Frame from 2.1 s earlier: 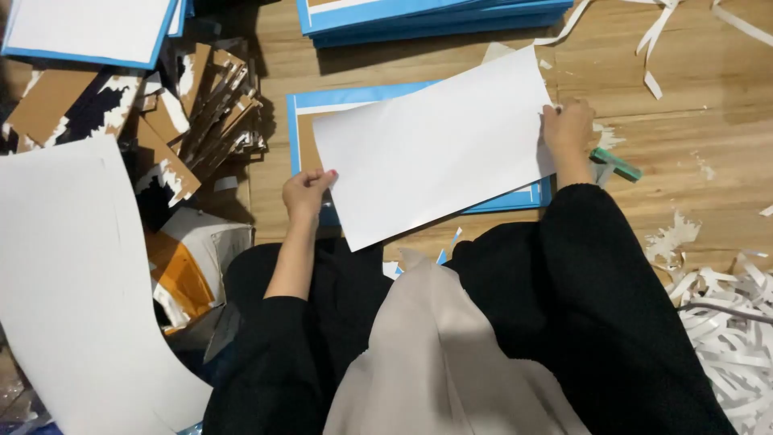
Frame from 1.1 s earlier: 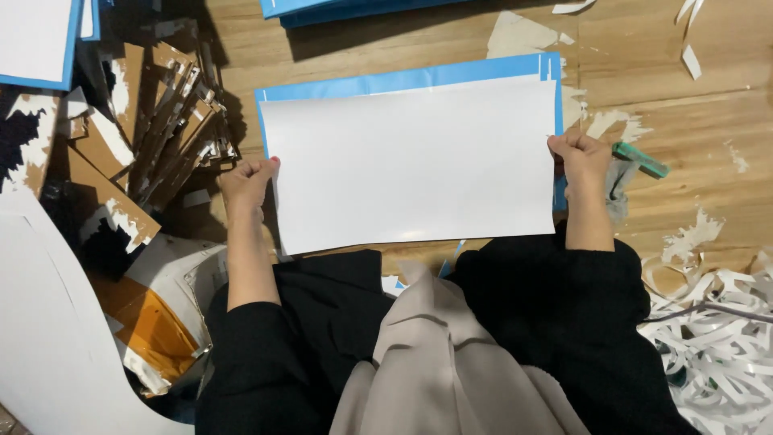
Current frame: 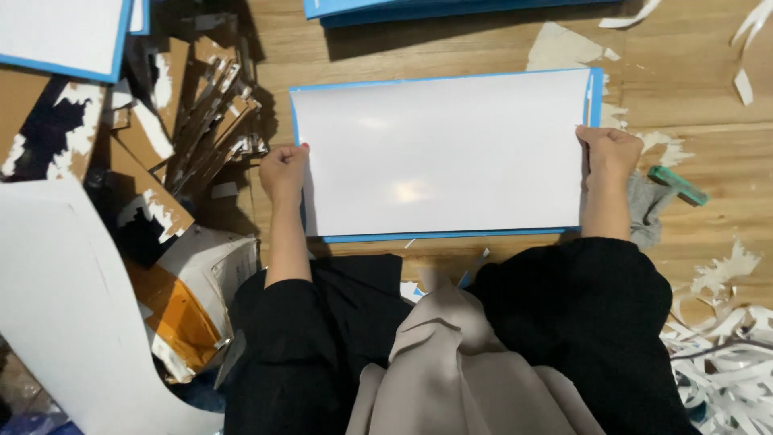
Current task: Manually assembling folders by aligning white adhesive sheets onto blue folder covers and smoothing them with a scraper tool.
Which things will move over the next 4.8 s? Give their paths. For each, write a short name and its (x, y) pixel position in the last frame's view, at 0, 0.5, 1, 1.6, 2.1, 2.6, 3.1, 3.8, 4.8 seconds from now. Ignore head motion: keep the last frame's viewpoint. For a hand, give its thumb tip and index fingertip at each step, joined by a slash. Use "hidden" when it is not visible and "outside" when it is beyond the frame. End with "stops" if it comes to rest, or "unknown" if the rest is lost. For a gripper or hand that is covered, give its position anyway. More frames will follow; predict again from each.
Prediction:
left hand: (303, 148)/(304, 158) (303, 147)/(305, 158) (304, 151)/(306, 160) (308, 151)/(304, 158) (307, 144)/(305, 153) (328, 173)/(299, 144) (341, 216)/(293, 133) (337, 217)/(296, 136) (355, 191)/(325, 142)
right hand: (584, 130)/(587, 131) (584, 129)/(593, 129) (583, 130)/(589, 133) (582, 135)/(591, 140) (582, 131)/(589, 131) (558, 150)/(591, 124) (538, 212)/(573, 139) (532, 209)/(562, 146) (641, 183)/(659, 170)

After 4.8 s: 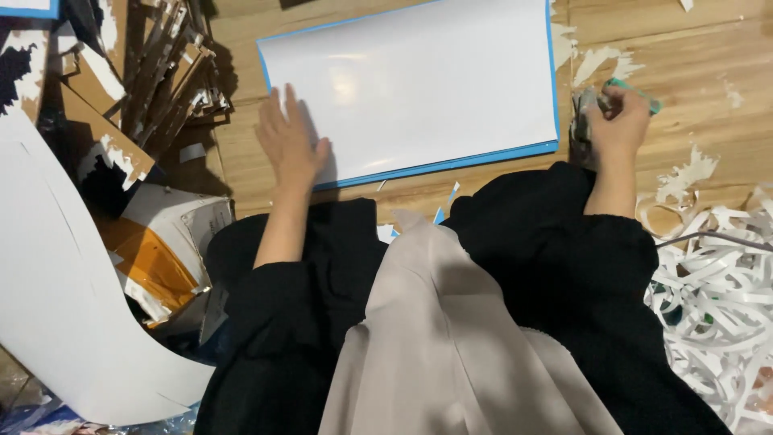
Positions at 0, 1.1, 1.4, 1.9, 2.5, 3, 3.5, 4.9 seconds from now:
green scraper: (633, 97) outside (317, 27) (392, 3) (258, 38) outside (398, 13) (520, 23)
left hand: (324, 141)/(287, 89) (415, 136)/(401, 96) (414, 141)/(411, 103) (408, 135)/(401, 95) (413, 139)/(408, 102) (410, 135)/(405, 95) (414, 133)/(410, 100) (415, 134)/(400, 91)
right hand: (593, 106)/(607, 91) (529, 12)/(545, 1) (325, 59)/(327, 34) (408, 28)/(406, 6) (277, 63)/(270, 38) (443, 20)/outside (405, 42)/(412, 24) (525, 43)/(533, 23)

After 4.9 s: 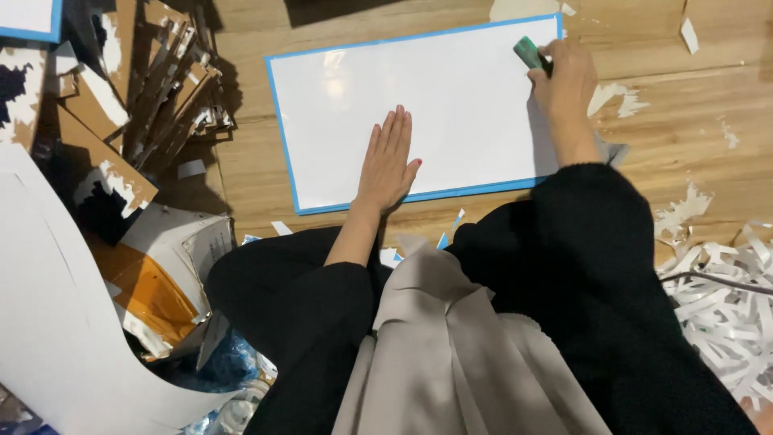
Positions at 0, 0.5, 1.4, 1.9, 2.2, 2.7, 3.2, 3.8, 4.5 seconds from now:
green scraper: (531, 57) (428, 59) (230, 63) (267, 210) (496, 165) (297, 214) (650, 150) (569, 160) (562, 135)
left hand: (419, 158)/(405, 115) (407, 114)/(386, 88) (440, 87)/(397, 72) (455, 106)/(408, 74) (337, 99)/(333, 80) (272, 122)/(279, 109) (362, 160)/(336, 117) (417, 161)/(402, 122) (379, 153)/(363, 117)
right hand: (533, 72)/(543, 54) (359, 211)/(365, 196) (280, 79)/(268, 55) (324, 200)/(325, 184) (505, 168)/(518, 161) (332, 212)/(323, 202) (637, 149)/(669, 152) (554, 168)/(574, 166) (552, 142)/(571, 137)

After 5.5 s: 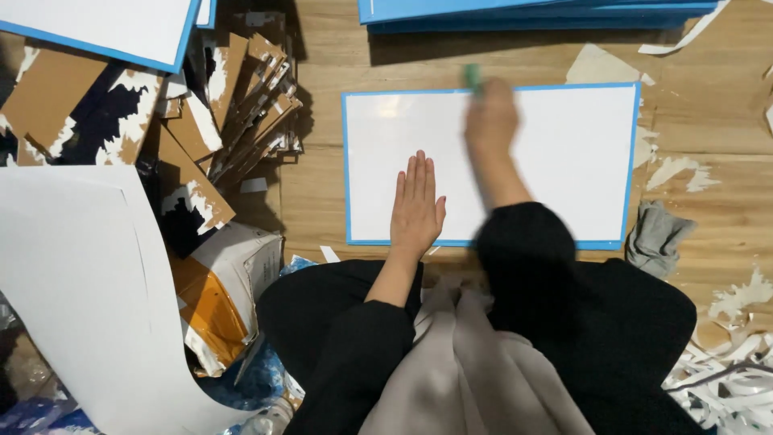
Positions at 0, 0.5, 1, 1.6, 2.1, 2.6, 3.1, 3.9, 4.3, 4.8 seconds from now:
green scraper: (472, 81) (323, 109) (728, 214) (714, 269) stops
grey cloth: (659, 238) (659, 238) (659, 238) (532, 186) (527, 155) (525, 132) (515, 230) (455, 230) (504, 93) (495, 245)
left hand: (444, 196)/(430, 160) (447, 201)/(433, 165) (448, 203)/(427, 165) (455, 209)/(446, 166) (454, 209)/(443, 165) (453, 207)/(443, 163) (428, 180)/(432, 149) (417, 175)/(415, 142) (412, 183)/(414, 140) (424, 177)/(414, 144)
right hand: (478, 98)/(481, 88) (337, 123)/(334, 115) (708, 212)/(745, 221) (527, 184)/(523, 182) (522, 154)/(517, 154) (518, 126)/(514, 126) (517, 233)/(513, 239) (453, 234)/(448, 231) (507, 93)/(502, 89) (492, 247)/(488, 248)

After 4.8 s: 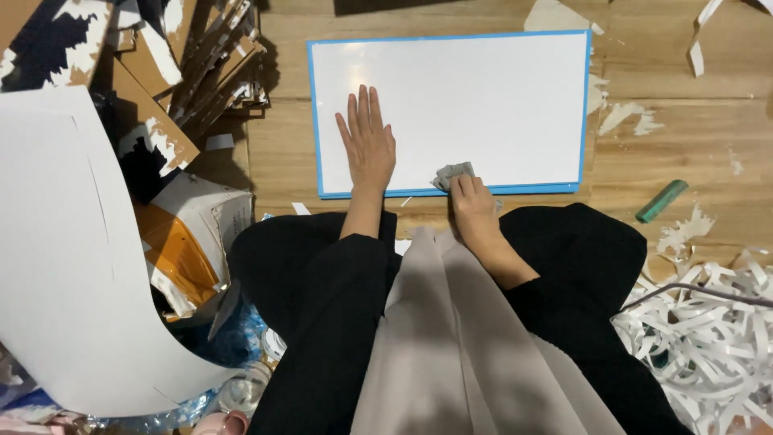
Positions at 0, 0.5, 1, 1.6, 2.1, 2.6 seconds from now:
grey cloth: (458, 180) (547, 68) (541, 38) (425, 45) (337, 42) (570, 66)
left hand: (386, 126)/(374, 91) (409, 138)/(386, 97) (407, 140)/(383, 95) (407, 139)/(385, 101) (402, 130)/(387, 95) (405, 136)/(385, 96)
right hand: (456, 185)/(453, 186) (539, 51)/(546, 50) (535, 38)/(529, 32) (416, 55)/(413, 46) (324, 54)/(315, 51) (565, 77)/(565, 73)

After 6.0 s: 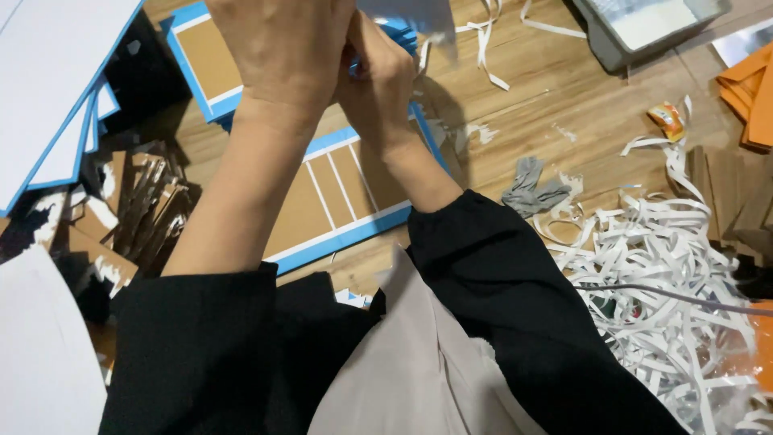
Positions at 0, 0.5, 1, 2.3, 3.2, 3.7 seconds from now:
white adhesive sheet: (417, 18) (314, 95) (256, 138) (336, 190) stops
right hand: (329, 41)/(324, 18) (383, 121)/(389, 123) (430, 90)/(433, 99) (429, 147)/(433, 147) (428, 149)/(456, 147) (433, 151)/(438, 151)

